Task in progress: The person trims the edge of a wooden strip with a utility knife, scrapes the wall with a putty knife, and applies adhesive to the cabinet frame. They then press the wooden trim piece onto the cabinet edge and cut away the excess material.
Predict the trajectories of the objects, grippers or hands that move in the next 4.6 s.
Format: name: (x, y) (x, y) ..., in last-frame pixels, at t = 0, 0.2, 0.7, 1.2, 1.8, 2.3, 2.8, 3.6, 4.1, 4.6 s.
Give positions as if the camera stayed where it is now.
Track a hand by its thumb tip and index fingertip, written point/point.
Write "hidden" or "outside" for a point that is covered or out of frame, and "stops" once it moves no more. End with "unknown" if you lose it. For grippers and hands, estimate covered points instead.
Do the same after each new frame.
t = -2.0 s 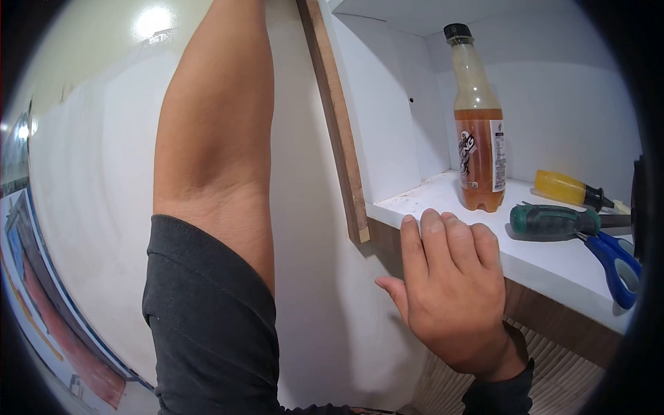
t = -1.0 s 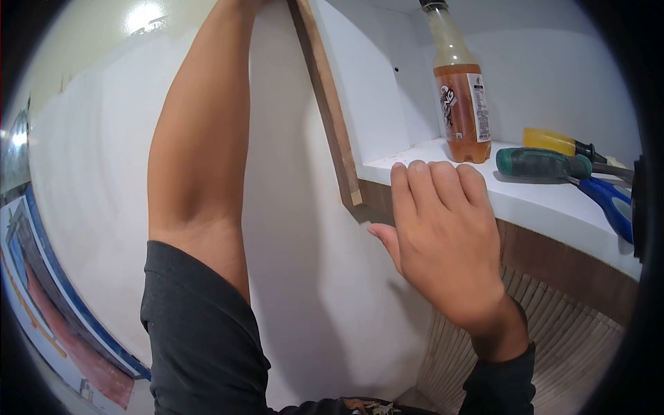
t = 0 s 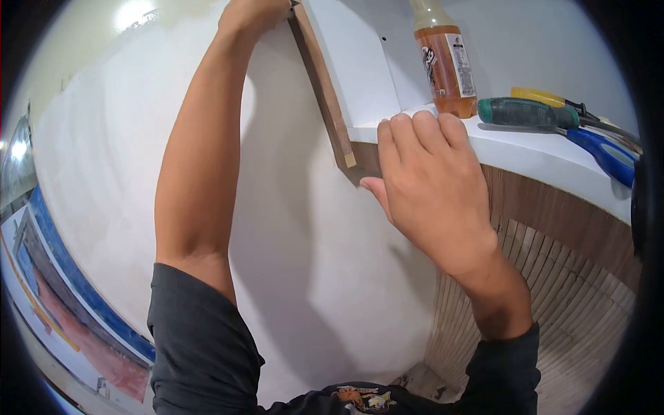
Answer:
black utility knife blade: (293, 5) (300, 25) (302, 38) (310, 35) (307, 40) (311, 50) (323, 92) (339, 129) (336, 131) (300, 142)
left hand: (278, 7)/(275, 16) (288, 23)/(285, 29) (297, 40)/(293, 45) (304, 36)/(302, 42) (305, 44)/(302, 52) (310, 53)/(309, 62) (321, 96)/(320, 100) (334, 132)/(331, 135) (331, 133)/(328, 135) (304, 150)/(308, 146)
right hand: (379, 178)/(397, 158) (378, 174)/(396, 158) (376, 173)/(394, 157) (383, 151)/(387, 152) (385, 152)/(390, 153) (385, 152)/(391, 153) (375, 171)/(389, 141) (370, 162)/(389, 150) (371, 167)/(386, 145) (373, 166)/(388, 147)

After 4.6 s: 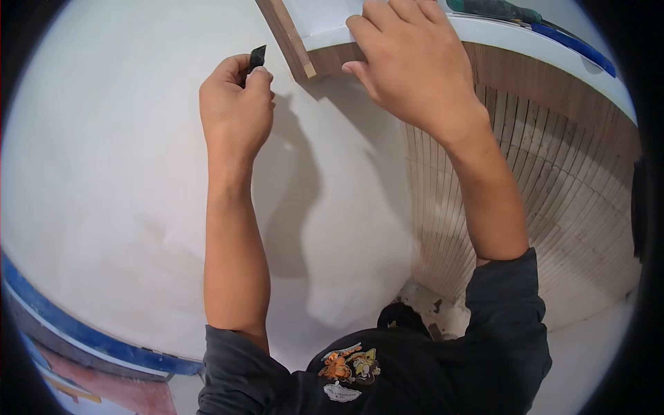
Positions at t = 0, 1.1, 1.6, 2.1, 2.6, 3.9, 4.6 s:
black utility knife blade: (256, 60) (273, 55) (281, 49) (281, 42) (284, 45) (290, 50) (288, 50)
left hand: (264, 66)/(264, 64) (273, 61)/(276, 69) (277, 52)/(278, 65) (278, 43)/(275, 51) (284, 46)/(280, 47) (287, 51)/(281, 56) (288, 54)/(279, 58)
right hand: (355, 61)/(372, 38) (302, 111)/(304, 70) (297, 73)/(279, 72) (293, 56)/(270, 50) (294, 61)/(270, 53) (295, 72)/(274, 60) (294, 76)/(273, 64)

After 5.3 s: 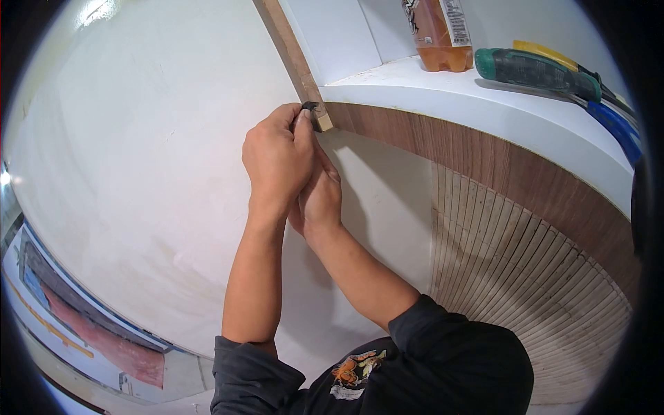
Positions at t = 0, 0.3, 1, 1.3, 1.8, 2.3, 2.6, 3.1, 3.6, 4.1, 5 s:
black utility knife blade: (307, 108) (310, 110) (310, 112) (311, 114) (312, 119) (313, 122) (315, 125) (315, 127) (316, 130) (321, 140) (312, 137)
left hand: (306, 113)/(302, 114) (307, 117)/(304, 117) (307, 118)/(307, 119) (308, 121)/(308, 124) (310, 123)/(308, 127) (310, 129)/(306, 129) (311, 131)/(308, 130) (312, 133)/(312, 132) (313, 136)/(313, 136) (316, 146)/(313, 144) (306, 145)/(310, 137)
right hand: (305, 142)/(293, 122) (308, 146)/(296, 125) (310, 147)/(297, 129) (307, 152)/(298, 132) (307, 158)/(300, 136) (314, 160)/(300, 142) (308, 165)/(304, 142) (310, 168)/(304, 144) (308, 172)/(305, 147) (314, 176)/(306, 154) (328, 141)/(314, 139)

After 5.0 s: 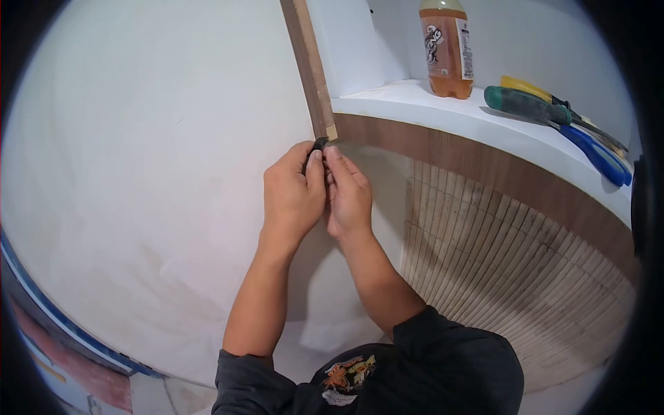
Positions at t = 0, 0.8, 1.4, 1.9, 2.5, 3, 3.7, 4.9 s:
black utility knife blade: (319, 145) (319, 144) (320, 142) (319, 147) (321, 143) (310, 152) (285, 270) (279, 295)
left hand: (316, 152)/(316, 146) (314, 155)/(313, 149) (316, 156)/(315, 149) (315, 163)/(315, 153) (315, 158)/(316, 149) (302, 164)/(304, 156) (280, 281)/(279, 270) (274, 303)/(275, 292)
right hand: (333, 150)/(318, 148) (324, 151)/(313, 149) (325, 149)/(315, 148) (324, 155)/(313, 152) (321, 153)/(310, 149) (328, 155)/(313, 154) (335, 140)/(328, 144) (322, 160)/(338, 116)

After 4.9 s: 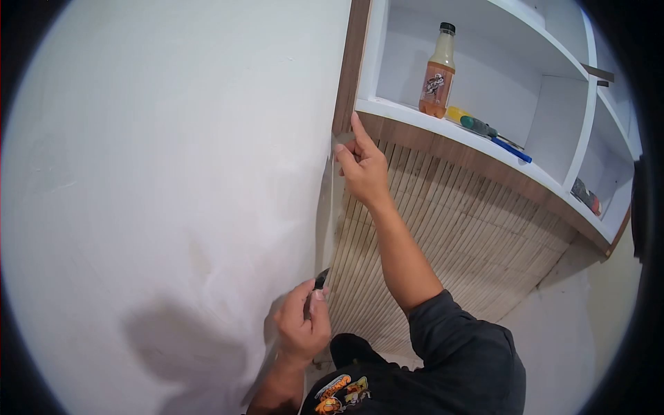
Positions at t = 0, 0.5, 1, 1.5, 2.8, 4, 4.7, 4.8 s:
black utility knife blade: (320, 281) (346, 195) (356, 141) (352, 136) (354, 126) (354, 119) (356, 114) (358, 114)
left hand: (315, 292)/(312, 280) (340, 212)/(334, 199) (351, 158)/(351, 141) (345, 149)/(353, 136) (351, 135)/(353, 129) (353, 124)/(357, 119) (357, 118)/(357, 113) (357, 118)/(359, 113)
right hand: (337, 149)/(353, 115) (342, 151)/(350, 127) (363, 153)/(348, 155) (350, 141)/(341, 144) (350, 131)/(343, 130) (348, 123)/(336, 117) (351, 119)/(340, 111) (351, 118)/(341, 110)

